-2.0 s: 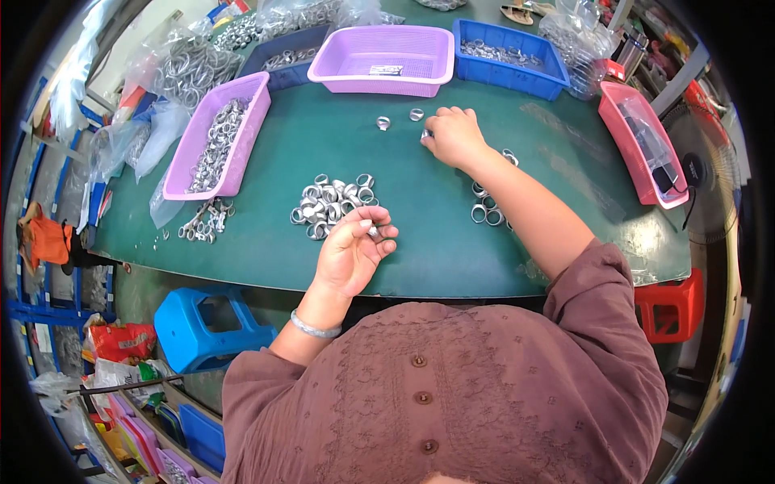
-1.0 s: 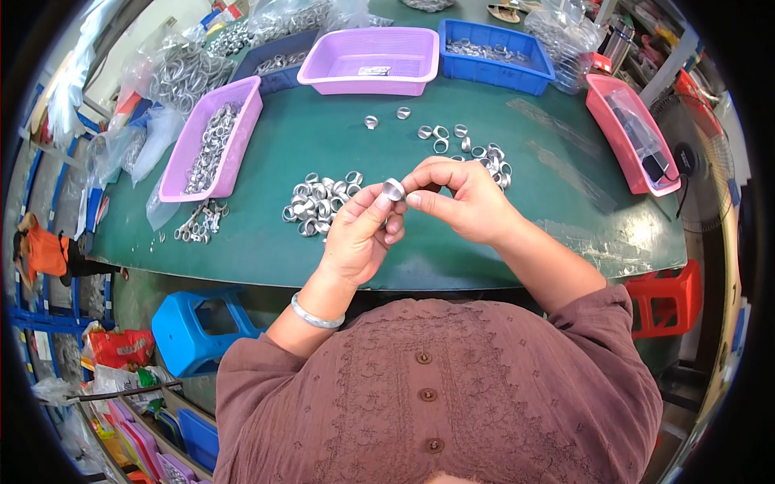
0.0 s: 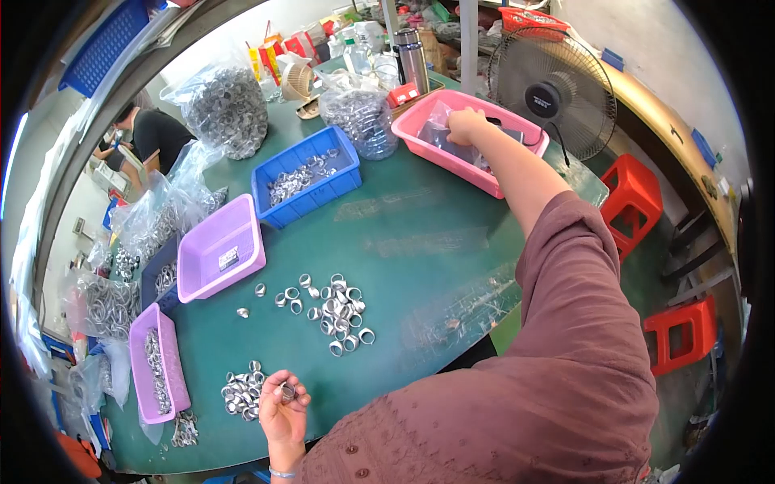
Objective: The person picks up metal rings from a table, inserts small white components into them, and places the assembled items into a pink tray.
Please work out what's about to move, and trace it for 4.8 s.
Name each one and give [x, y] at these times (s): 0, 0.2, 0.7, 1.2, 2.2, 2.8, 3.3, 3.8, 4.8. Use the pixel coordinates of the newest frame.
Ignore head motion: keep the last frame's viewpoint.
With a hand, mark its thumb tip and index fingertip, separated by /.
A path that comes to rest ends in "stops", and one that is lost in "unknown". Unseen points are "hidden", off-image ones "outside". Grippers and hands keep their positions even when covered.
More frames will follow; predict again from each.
phone in clear plastic bag: [454, 139] [456, 140] [453, 140] [449, 143] [457, 142] [471, 128] [483, 128] [475, 132] [476, 134]
silver metal ring: [287, 392] [285, 389] [291, 383] [292, 381] [296, 372] [295, 373] [299, 381] stops
left hand: [278, 389]/[281, 375] [278, 385]/[281, 373] [283, 380]/[286, 366] [284, 375]/[286, 363] [290, 366]/[291, 355] [290, 366]/[293, 355] [292, 373]/[293, 361] stops
right hand: [455, 137]/[452, 126] [454, 141]/[451, 130] [454, 141]/[447, 129] [456, 138]/[445, 129] [452, 140]/[450, 135] [479, 124]/[480, 119] [489, 127]/[493, 116] [489, 129]/[487, 119] unknown

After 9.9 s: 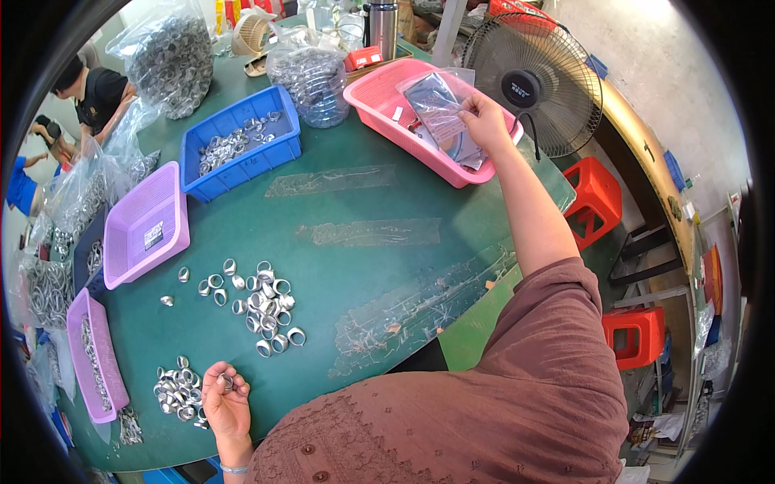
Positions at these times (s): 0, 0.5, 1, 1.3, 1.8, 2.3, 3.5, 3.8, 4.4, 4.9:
phone in clear plastic bag: [442, 114] [443, 114] [444, 114] [444, 115] [444, 116] [439, 117] [427, 132] stops
silver metal ring: [226, 382] [226, 382] [227, 382] [226, 380] [227, 381] [229, 381] [218, 396] [217, 413] [221, 403] [218, 401]
silver metal ring: [220, 296] [220, 296] [220, 296] [220, 296] [220, 296] [220, 296] [220, 296] [220, 296] [220, 296] [200, 348]
left hand: [221, 378]/[220, 365] [221, 377]/[220, 365] [220, 377]/[221, 365] [220, 375]/[220, 364] [221, 377]/[221, 365] [223, 376]/[222, 364] [212, 393]/[208, 375] [205, 406]/[205, 392] [212, 393]/[213, 381] [202, 386]/[210, 372]

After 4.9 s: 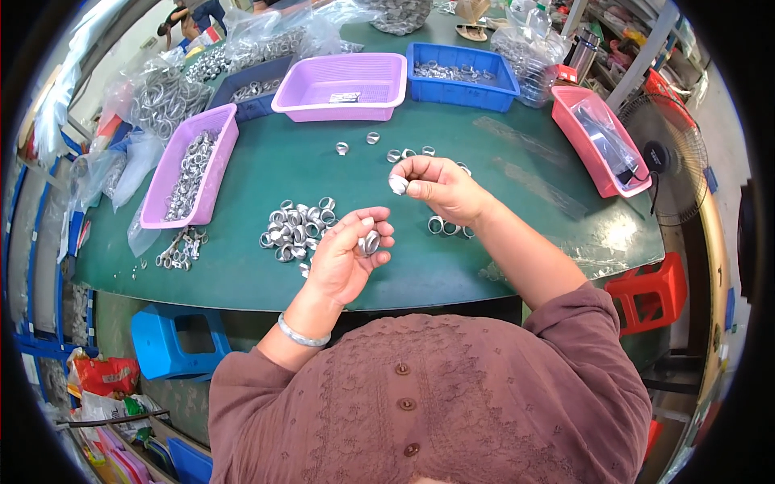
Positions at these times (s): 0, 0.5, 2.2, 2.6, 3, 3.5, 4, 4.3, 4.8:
silver metal ring: [397, 184] [382, 219] hidden hidden hidden hidden hidden hidden hidden
silver metal ring: [394, 156] [394, 156] [383, 175] [377, 208] [377, 212] [372, 215] [349, 215] [342, 222] hidden
left hand: [366, 220]/[382, 213] [369, 215]/[386, 220] [364, 230]/[365, 219] [364, 220]/[363, 212] [366, 229]/[363, 219] [364, 229]/[360, 223] [336, 223]/[351, 221] [327, 229]/[348, 220] [342, 212]/[347, 205]
right hand: [409, 189]/[394, 179] [398, 227]/[388, 208] [391, 175]/[392, 174] [385, 198]/[378, 207] [387, 202]/[377, 210] [382, 203]/[370, 213] [375, 198]/[363, 208] [402, 164]/[393, 169] [386, 142]/[377, 134]

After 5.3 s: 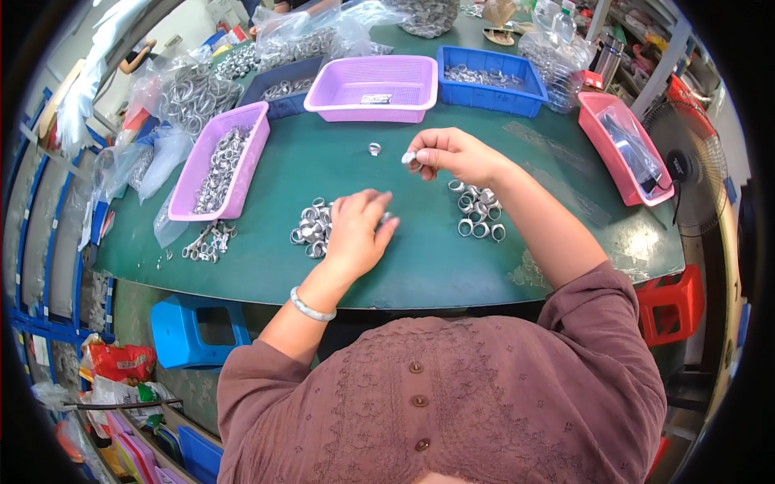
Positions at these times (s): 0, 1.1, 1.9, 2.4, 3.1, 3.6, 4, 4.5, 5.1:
silver metal ring: [409, 159] [381, 211] hidden hidden hidden hidden hidden hidden hidden
silver metal ring: [443, 159] [443, 159] [401, 197] [381, 210] hidden hidden hidden hidden hidden
silver metal ring: [374, 149] [374, 149] [374, 149] [374, 149] [367, 152] [413, 192] [415, 201] [384, 234] hidden
left hand: [392, 222]/[390, 198] [364, 209]/[389, 195] [388, 201]/[396, 199] [366, 207]/[382, 210] [344, 223]/[357, 217] [380, 209]/[391, 204] [392, 215]/[401, 212] [373, 213]/[394, 223] [378, 226]/[389, 239]
right hand: [416, 156]/[411, 162] [454, 152]/[452, 145] [411, 203]/[400, 185] [410, 197]/[398, 171] [375, 152]/[376, 151] [415, 179]/[404, 184] [414, 192]/[407, 197] [427, 175]/[421, 167] [461, 151]/[464, 148]

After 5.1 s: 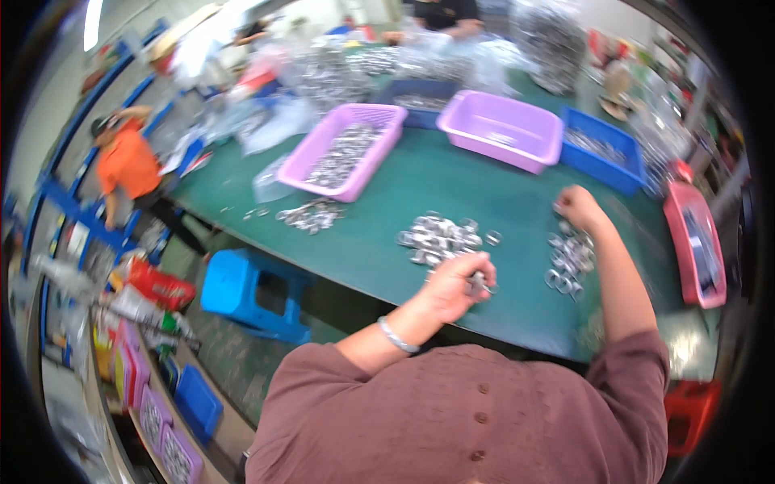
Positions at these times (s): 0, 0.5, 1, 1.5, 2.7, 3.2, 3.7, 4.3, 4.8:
silver metal ring: [558, 208] [491, 251] [481, 280] [466, 283] [500, 298] [517, 280] [516, 270] stops
left hand: [482, 252]/[487, 267] [488, 254]/[490, 260] [474, 268]/[475, 284] [465, 280]/[467, 284] [489, 296]/[495, 297] [509, 281]/[511, 283] [508, 273]/[511, 274] stops
right hand: [560, 209]/[563, 207] [500, 261]/[503, 251] [487, 289]/[478, 266] [472, 292]/[470, 276] [499, 306]/[497, 281] [514, 292]/[511, 270] [521, 281]/[516, 262] stops

